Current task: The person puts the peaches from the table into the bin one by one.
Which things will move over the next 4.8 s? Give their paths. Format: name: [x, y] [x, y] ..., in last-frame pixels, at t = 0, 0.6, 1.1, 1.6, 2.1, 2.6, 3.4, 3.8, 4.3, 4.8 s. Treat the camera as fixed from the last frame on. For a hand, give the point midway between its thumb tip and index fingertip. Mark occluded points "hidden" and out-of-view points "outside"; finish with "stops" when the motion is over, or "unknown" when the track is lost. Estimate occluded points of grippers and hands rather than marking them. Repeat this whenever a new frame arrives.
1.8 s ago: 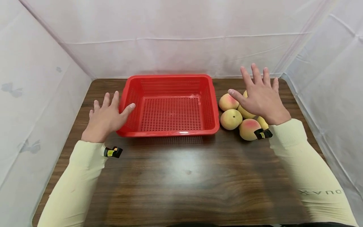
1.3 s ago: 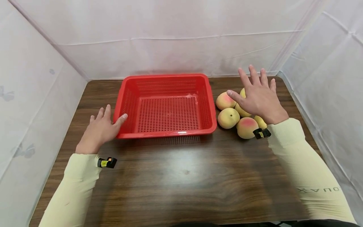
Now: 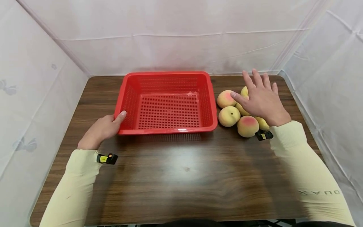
right hand: [235, 81] [233, 83] [245, 86] [256, 94] [259, 104] [255, 107] [252, 109] [252, 109] [251, 111] [251, 113]

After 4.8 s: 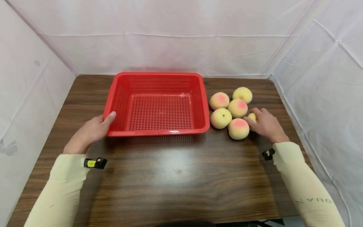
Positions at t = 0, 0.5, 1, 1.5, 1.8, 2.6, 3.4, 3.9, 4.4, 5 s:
yellow peach: [256, 122] [257, 120] [258, 119] [259, 118] [261, 116] [262, 113] [260, 110] [258, 108] [256, 105] [252, 101]
right hand: [243, 115] [245, 115] [245, 114] [247, 112] [249, 111] [251, 107] [248, 104] [246, 101] [243, 99] [240, 96]

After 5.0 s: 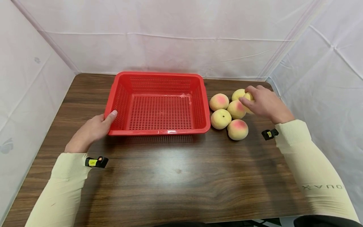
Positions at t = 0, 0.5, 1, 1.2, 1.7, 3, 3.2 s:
yellow peach: [251, 103] [247, 98] [240, 95] [237, 94] [229, 90] [205, 82] [199, 81]
right hand: [239, 98] [235, 92] [228, 91] [225, 90] [217, 87] [193, 80] [189, 80]

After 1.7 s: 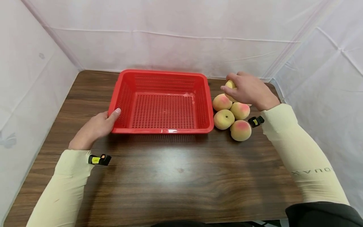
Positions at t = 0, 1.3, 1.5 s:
yellow peach: [234, 90] [209, 81] [203, 80]
right hand: [221, 87] [197, 80] [192, 79]

